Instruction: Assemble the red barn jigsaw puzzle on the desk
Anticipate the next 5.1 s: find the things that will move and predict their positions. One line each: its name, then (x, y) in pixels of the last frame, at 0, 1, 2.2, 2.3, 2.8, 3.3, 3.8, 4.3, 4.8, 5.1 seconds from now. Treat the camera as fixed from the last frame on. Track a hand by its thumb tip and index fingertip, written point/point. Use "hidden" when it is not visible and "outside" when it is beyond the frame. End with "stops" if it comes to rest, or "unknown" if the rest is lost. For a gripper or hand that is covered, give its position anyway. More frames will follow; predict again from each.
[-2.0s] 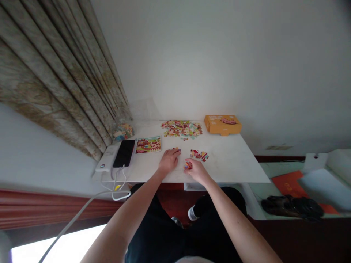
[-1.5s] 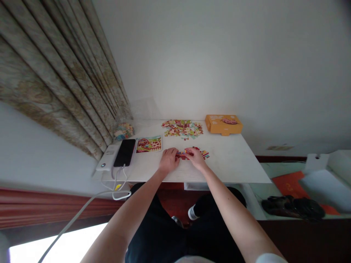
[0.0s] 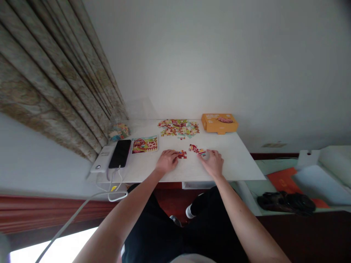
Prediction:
red puzzle piece with blue and yellow stripes: (203, 153) (194, 151) (182, 151) stops
red barn window edge puzzle piece: (194, 148) hidden (191, 147) (192, 147) (194, 153) (203, 152) (169, 148) (175, 151) stops
left hand: (177, 158)/(180, 157) (181, 167)/(185, 160) (181, 167)/(185, 161) (182, 167)/(185, 161) (186, 155)/(189, 151) (197, 153)/(198, 148) (171, 146)/(170, 147) (175, 151)/(176, 150) (177, 155)/(179, 152) (180, 158)/(182, 156)
right hand: (199, 155)/(206, 152) (194, 152)/(194, 146) (192, 149)/(194, 143) (192, 150)/(193, 143) (198, 154)/(195, 148) (205, 151)/(203, 148) (185, 163)/(182, 156) (185, 163)/(183, 159) stops

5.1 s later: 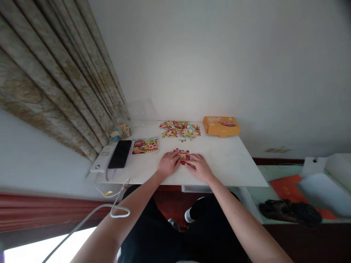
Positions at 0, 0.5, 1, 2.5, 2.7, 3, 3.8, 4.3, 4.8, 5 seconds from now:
red and green barn roof puzzle piece: hidden hidden hidden (178, 124) (186, 127) (197, 142) (195, 154) (193, 156) (189, 155) (189, 155)
left hand: (180, 160)/(182, 158) (181, 164)/(184, 158) (179, 169)/(183, 164) (178, 168)/(182, 165) (178, 168)/(182, 165) (178, 168)/(183, 164) (179, 168)/(182, 163) (179, 168)/(183, 163) (179, 168)/(183, 163) (179, 164)/(182, 161)
right hand: (186, 165)/(183, 162) (186, 166)/(183, 163) (189, 155)/(187, 152) (179, 126)/(177, 122) (184, 127)/(185, 123) (195, 140)/(197, 135) (193, 154)/(194, 149) (192, 156)/(192, 154) (188, 162)/(184, 159) (187, 161)/(184, 159)

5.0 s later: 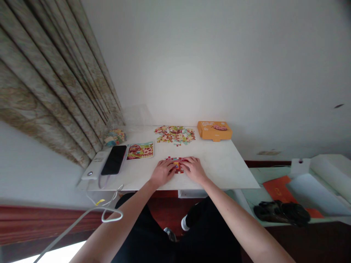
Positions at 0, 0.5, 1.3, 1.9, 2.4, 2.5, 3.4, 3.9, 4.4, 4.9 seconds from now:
sky and roof corner puzzle piece: hidden hidden hidden hidden hidden hidden (194, 158) (190, 152) (170, 154) (170, 155)
left hand: (174, 169)/(177, 166) (161, 135)/(161, 131) (163, 134)/(162, 130) (183, 132)/(182, 130) (183, 133)/(182, 127) (182, 133)/(182, 126) (186, 166)/(188, 160) (171, 172)/(172, 166) stops
right hand: (182, 165)/(179, 163) (188, 156)/(188, 153) stops

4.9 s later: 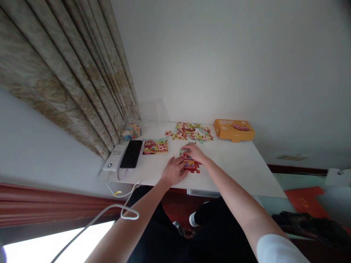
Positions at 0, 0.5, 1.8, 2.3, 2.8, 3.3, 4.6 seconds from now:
left hand: (187, 171)/(188, 164) (186, 170)/(188, 164) (199, 138)/(198, 132) (192, 133)/(191, 129) (207, 132)/(203, 128) (194, 131)/(194, 124) (191, 167)/(192, 160)
right hand: (183, 153)/(180, 151) (188, 151)/(186, 151) (203, 162)/(204, 157) (203, 161)/(205, 157) (202, 162)/(205, 156) (203, 161)/(205, 157) (219, 154)/(219, 151)

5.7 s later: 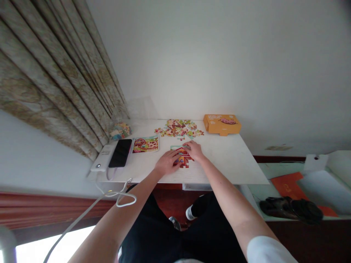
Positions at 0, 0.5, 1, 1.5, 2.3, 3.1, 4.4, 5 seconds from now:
left hand: (180, 163)/(183, 157) (180, 163)/(183, 156) (180, 164)/(184, 156) (173, 141)/(174, 137) (181, 133)/(180, 129) (169, 124)/(165, 120) (193, 157)/(188, 154) (191, 163)/(192, 156)
right hand: (184, 147)/(183, 146) (190, 156)/(187, 152) (190, 158)/(188, 154) (193, 141)/(194, 137) (193, 141)/(196, 138) (192, 141)/(196, 138) (194, 155)/(194, 152) (193, 148)/(191, 146)

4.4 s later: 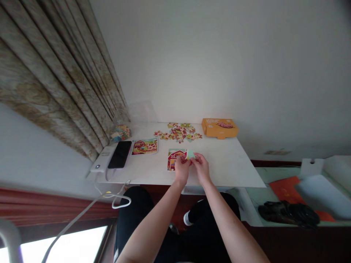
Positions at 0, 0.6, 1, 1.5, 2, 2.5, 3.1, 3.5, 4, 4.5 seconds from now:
left hand: (191, 159)/(186, 157) (189, 165)/(190, 159) (189, 165)/(192, 159) (189, 165)/(191, 159) (181, 153)/(183, 149) (181, 140)/(178, 135) (180, 156)/(180, 150) stops
right hand: (192, 157)/(192, 154) (192, 151)/(189, 149) (191, 152)/(189, 149) (190, 154)/(187, 152) (189, 160)/(188, 156) (187, 160)/(188, 156) (189, 160)/(189, 156) (188, 143)/(189, 141) (176, 132)/(179, 129) (181, 137)/(180, 133)

